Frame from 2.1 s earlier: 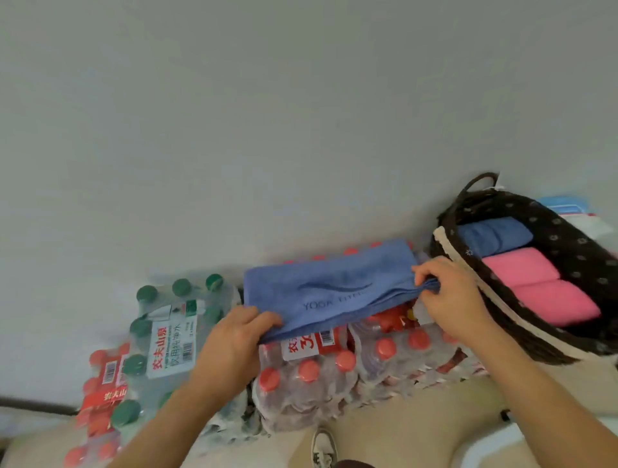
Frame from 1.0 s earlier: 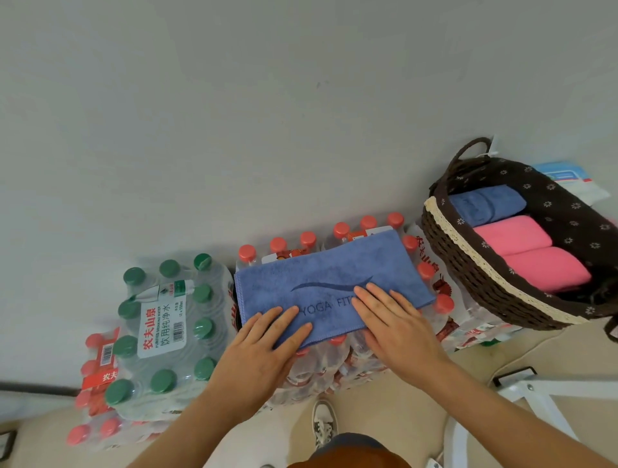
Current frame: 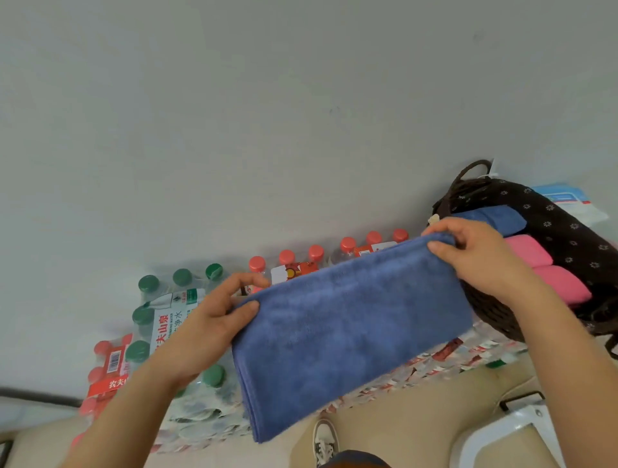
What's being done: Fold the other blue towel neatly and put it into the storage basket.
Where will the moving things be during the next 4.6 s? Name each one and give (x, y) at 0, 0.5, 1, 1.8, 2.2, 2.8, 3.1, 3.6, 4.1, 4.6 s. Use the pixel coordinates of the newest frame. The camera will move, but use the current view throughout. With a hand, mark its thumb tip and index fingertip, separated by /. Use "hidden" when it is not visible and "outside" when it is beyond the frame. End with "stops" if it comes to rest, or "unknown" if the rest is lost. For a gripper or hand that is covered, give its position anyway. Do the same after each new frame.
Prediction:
blue towel: (350, 328) (280, 325) (288, 279) (258, 333) (275, 311) (278, 309) (281, 308) (277, 312) (305, 230) (297, 306)
left hand: (257, 301)/(273, 287) (197, 341)/(228, 329) (209, 338)/(224, 328) (235, 336)/(217, 343) (254, 266)/(263, 271) (256, 263)/(250, 275) (259, 263)/(250, 268) (252, 271)/(266, 261) (279, 242)/(288, 224) (266, 337)/(287, 315)
right hand: (430, 243)/(420, 240) (275, 283)/(279, 253) (238, 307)/(253, 272) (291, 371)/(273, 365) (307, 279)/(303, 269) (306, 270)/(309, 267) (308, 271)/(310, 267) (309, 284)/(306, 276) (324, 244)/(314, 221) (314, 347)/(315, 335)

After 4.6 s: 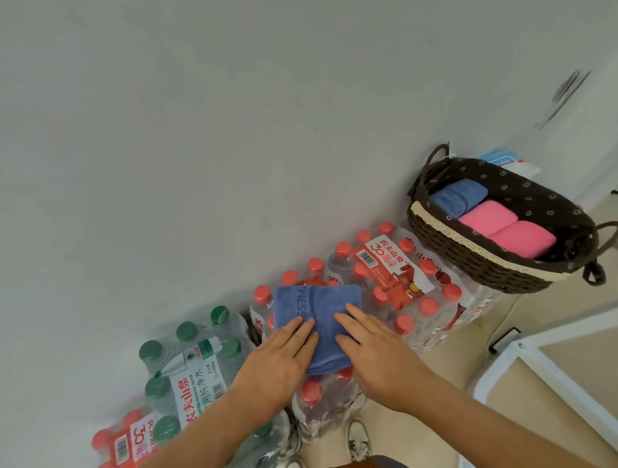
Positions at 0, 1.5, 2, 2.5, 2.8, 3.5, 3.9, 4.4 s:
blue towel: (321, 323) (321, 322) (316, 311) (310, 318) (311, 318) (319, 302) (371, 304) (509, 199)
left hand: (299, 365)/(312, 335) (302, 320)/(306, 299) (310, 338)/(299, 325) (288, 318)/(275, 292) (287, 322)/(276, 305) (313, 313)/(312, 283) (363, 317)/(365, 289) (479, 189)/(491, 182)
right hand: (354, 358)/(346, 346) (354, 316)/(341, 302) (348, 326)/(337, 305) (333, 316)/(324, 286) (331, 305)/(326, 287) (336, 289)/(344, 263) (392, 271)/(388, 258) (525, 176)/(518, 174)

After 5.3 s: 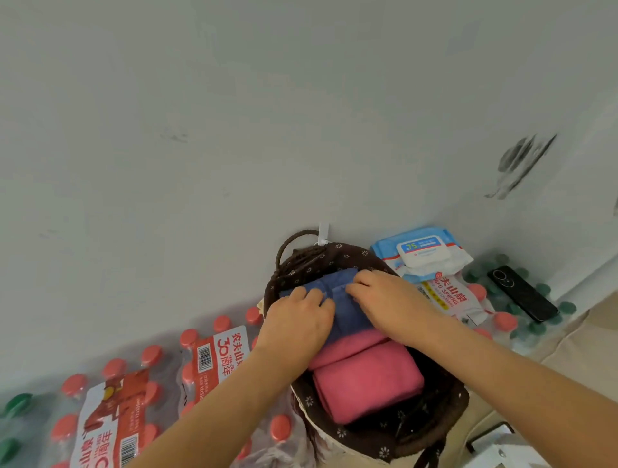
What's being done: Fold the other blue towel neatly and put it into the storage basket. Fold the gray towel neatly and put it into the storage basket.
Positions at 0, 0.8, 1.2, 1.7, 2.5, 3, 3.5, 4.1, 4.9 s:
blue towel: (343, 311) (333, 320) (339, 316) (333, 315) (339, 316) (326, 329) stops
left hand: (313, 328)/(317, 324) (299, 349)/(302, 349) (311, 320)/(308, 323) (310, 342)/(303, 331) (327, 337)/(318, 319) (279, 329)/(289, 329) outside unknown
right hand: (359, 301)/(358, 306) (347, 312)/(343, 293) (357, 296)/(353, 290) (350, 332)/(339, 292) (359, 319)/(342, 293) (315, 309)/(302, 288) outside unknown

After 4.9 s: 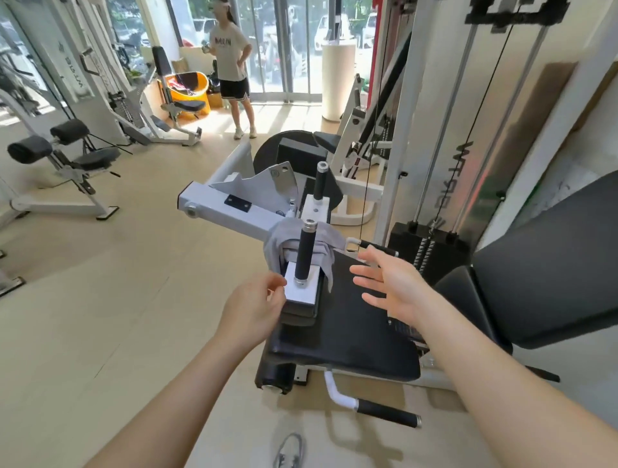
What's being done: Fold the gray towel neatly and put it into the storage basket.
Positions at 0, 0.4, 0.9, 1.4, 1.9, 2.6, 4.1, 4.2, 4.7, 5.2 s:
gray towel: (301, 236) (302, 238) (298, 243) (338, 218) (500, 340) hidden hidden hidden hidden hidden
left hand: (279, 283)/(285, 278) (286, 239)/(279, 231) (281, 200)/(282, 208) (313, 169)/(323, 163) (505, 285)/(504, 310) unknown
right hand: (367, 249)/(355, 254) (303, 223)/(307, 219) (306, 214)/(307, 221) (380, 180)/(383, 183) (572, 375)/(573, 375) unknown

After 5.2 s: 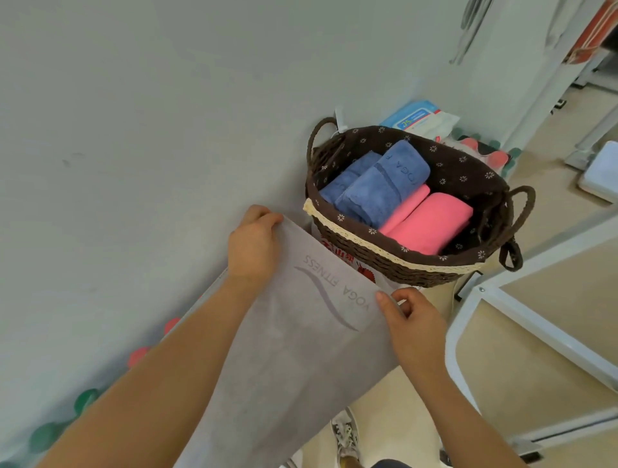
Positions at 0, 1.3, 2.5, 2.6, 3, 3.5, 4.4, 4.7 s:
gray towel: (266, 376) (182, 451) (151, 435) (143, 442) outside (154, 438) (269, 353) (256, 362)
left hand: (266, 229)/(278, 219) outside outside outside outside outside (230, 294)/(239, 289) (228, 290)/(242, 285)
right hand: (381, 290)/(388, 304) (165, 383)/(154, 339) (34, 417)/(50, 408) (24, 431)/(29, 407) outside (209, 446)/(196, 456) (286, 235)/(283, 228) (259, 242)/(256, 244)

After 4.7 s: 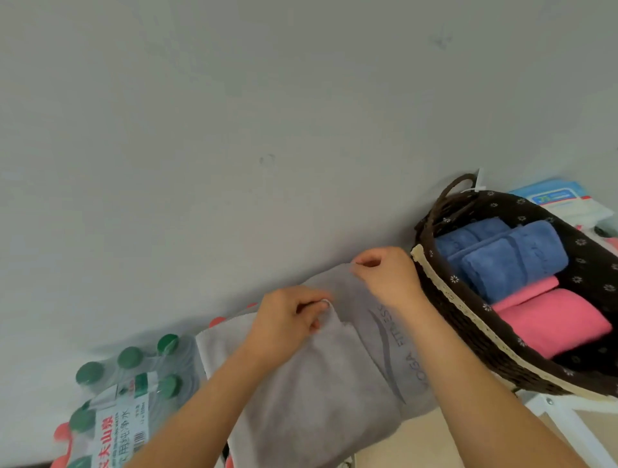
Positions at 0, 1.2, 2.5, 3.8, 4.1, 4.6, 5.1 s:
gray towel: (319, 381) (331, 386) (283, 431) (293, 378) (296, 379) (293, 366) (290, 366)
left hand: (319, 303)/(334, 304) (344, 288)/(351, 288) (115, 387)/(105, 388) (183, 321)/(179, 327) (200, 324)/(201, 326) outside (389, 461)/(393, 451)
right hand: (355, 266)/(351, 267) (348, 298)/(340, 280) (399, 248)/(396, 233) (343, 265)/(343, 266) (352, 265)/(352, 267) (407, 431)/(415, 422) (412, 424)/(409, 416)

